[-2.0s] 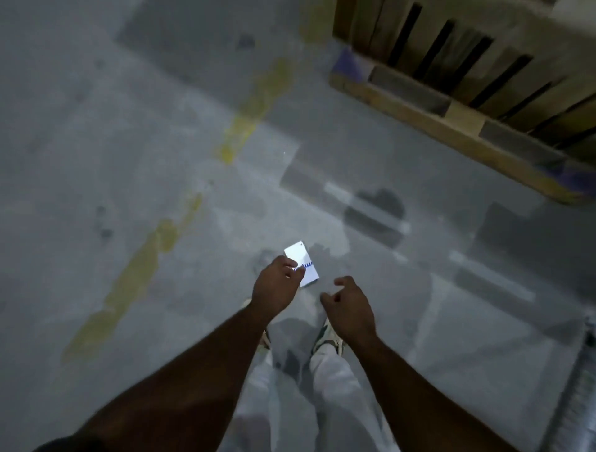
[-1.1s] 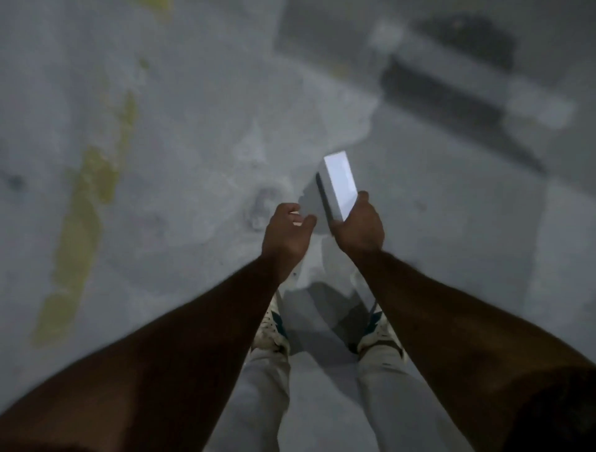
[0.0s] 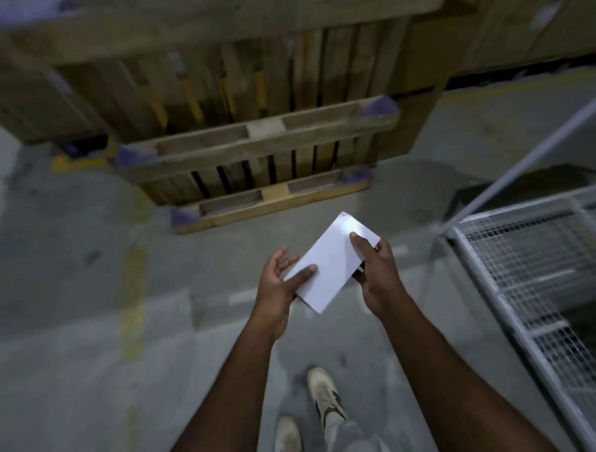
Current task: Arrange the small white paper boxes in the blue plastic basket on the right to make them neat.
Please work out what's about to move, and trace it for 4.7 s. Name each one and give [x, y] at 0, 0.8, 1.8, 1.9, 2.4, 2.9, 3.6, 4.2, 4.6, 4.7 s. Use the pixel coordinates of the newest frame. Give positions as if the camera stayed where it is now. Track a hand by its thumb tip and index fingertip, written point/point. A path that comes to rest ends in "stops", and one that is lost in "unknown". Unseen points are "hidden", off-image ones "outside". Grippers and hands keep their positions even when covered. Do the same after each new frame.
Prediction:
small white paper box: [332, 262] outside hidden hidden hidden hidden hidden hidden hidden hidden
left hand: [319, 264]/[291, 245] outside unknown

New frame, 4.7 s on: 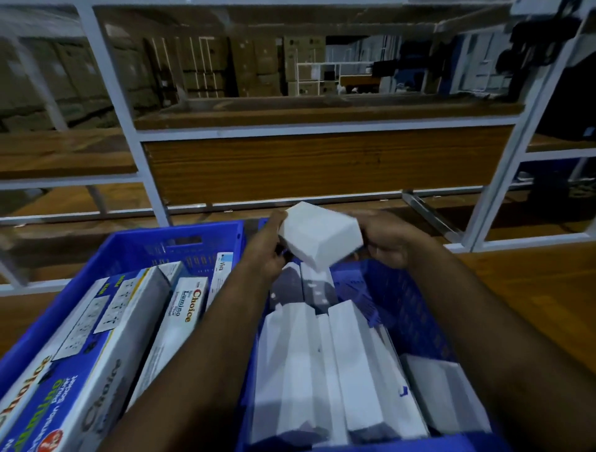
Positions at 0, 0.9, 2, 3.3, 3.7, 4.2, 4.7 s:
small white paper box: [320, 235] [323, 251] [321, 247] hidden [351, 280] [344, 277] [358, 293]
left hand: [291, 215]/[289, 222] [314, 233]/[299, 236] [310, 242]/[269, 228] [314, 255]/[309, 253] stops
right hand: [344, 212]/[328, 220] [343, 232]/[334, 237] [342, 241]/[339, 239] unknown

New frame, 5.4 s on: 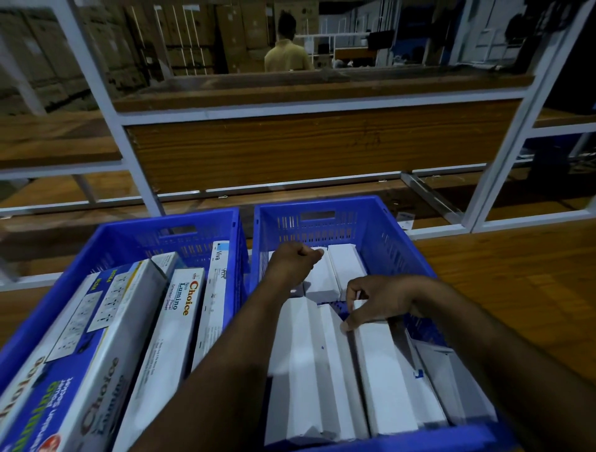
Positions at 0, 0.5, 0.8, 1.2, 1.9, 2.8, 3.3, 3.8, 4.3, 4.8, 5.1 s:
small white paper box: [384, 368] [371, 282] [336, 244] [336, 244] [327, 236] [300, 232] [291, 263] [284, 268] [285, 267] [292, 268] [292, 268]
left hand: [322, 250]/[319, 261] [328, 248]/[324, 252] [334, 253]/[327, 253] [322, 262]/[314, 229] [327, 249]/[308, 235] [270, 221]/[268, 221] [254, 230]/[255, 224] [262, 231]/[264, 223] [266, 231]/[266, 226] [287, 235]/[291, 233] [285, 235]/[289, 231]
right hand: [343, 327]/[349, 312] [369, 233]/[366, 223] [358, 210]/[358, 206] [356, 215]/[332, 233] [334, 232]/[337, 221] [325, 248]/[326, 247] [290, 271]/[291, 276] [299, 291]/[297, 286] [298, 285]/[303, 275] [288, 306]/[293, 310] [280, 315]/[282, 313]

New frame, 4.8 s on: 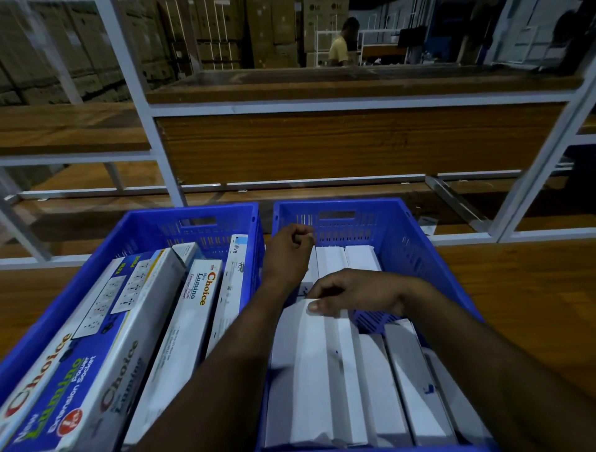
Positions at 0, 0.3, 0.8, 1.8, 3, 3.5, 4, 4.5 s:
small white paper box: [302, 375] [304, 368] [337, 281] [321, 233] [349, 244] [330, 261] [327, 262] [341, 240]
left hand: [307, 234]/[311, 232] [305, 233]/[309, 230] [329, 228]/[336, 244] [290, 210]/[327, 213] [323, 243]/[312, 234] [314, 240]/[310, 236] [312, 239]/[309, 234] [318, 249]/[320, 249]
right hand: [304, 306]/[309, 310] [296, 315]/[298, 312] [351, 237]/[351, 235] [326, 246]/[320, 216] [345, 257]/[351, 252] [335, 269]/[338, 277] [342, 269]/[357, 275] [317, 271]/[332, 282]

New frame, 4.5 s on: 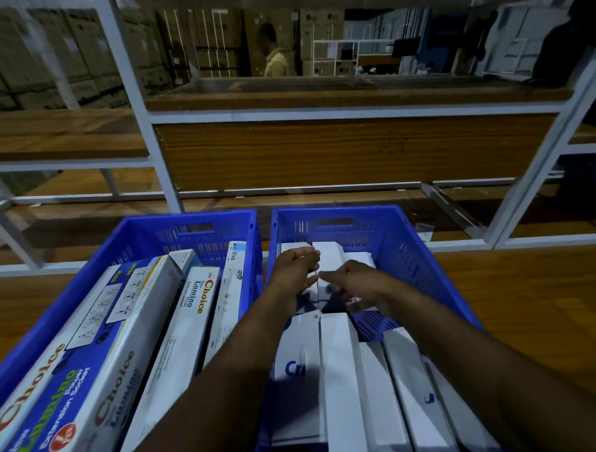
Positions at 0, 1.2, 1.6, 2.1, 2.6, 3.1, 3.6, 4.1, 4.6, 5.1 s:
small white paper box: [342, 382] [356, 283] [351, 257] [381, 280] [355, 258] [380, 254] [367, 264] [367, 268] [368, 269] [373, 271]
left hand: [317, 256]/[319, 256] [349, 260]/[353, 266] [333, 246]/[357, 264] [359, 258]/[369, 273] [332, 248]/[339, 254] [316, 244]/[318, 250] [318, 248]/[321, 255] [318, 248]/[321, 254] [317, 247]/[321, 256] [342, 297]/[325, 305]
right hand: [316, 279]/[331, 289] [367, 237]/[361, 237] [371, 217]/[351, 227] [368, 224]/[365, 232] [344, 263]/[345, 263] [373, 247]/[374, 255] [374, 261]/[381, 266] [372, 280]/[373, 276] [362, 277]/[379, 270] [340, 364]/[358, 351]

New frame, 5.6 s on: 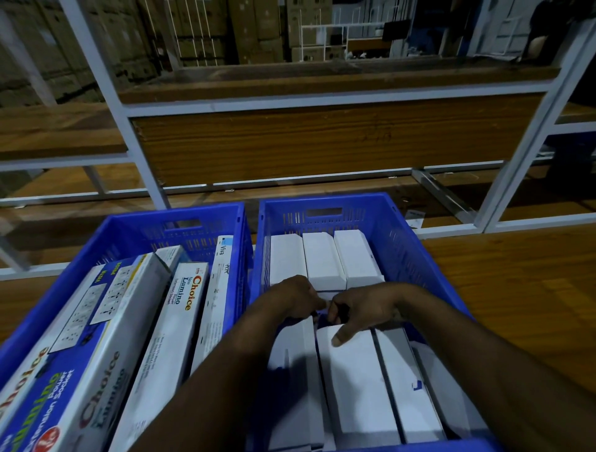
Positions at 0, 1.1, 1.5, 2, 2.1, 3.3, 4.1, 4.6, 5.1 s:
small white paper box: [357, 384] [334, 251] [332, 252] [317, 253] [318, 257] [307, 259] stops
left hand: [325, 304]/[313, 312] [316, 240]/[323, 246] [323, 242]/[325, 247] [315, 241]/[313, 248] [317, 243]/[313, 250] [309, 247]/[299, 251] stops
right hand: [332, 342]/[335, 325] [353, 225]/[337, 236] [350, 229]/[334, 238] [336, 328]/[357, 330] [336, 343]/[359, 345] [347, 333]/[370, 334] [360, 297]/[365, 294] [383, 290]/[376, 291] [358, 299]/[375, 310]

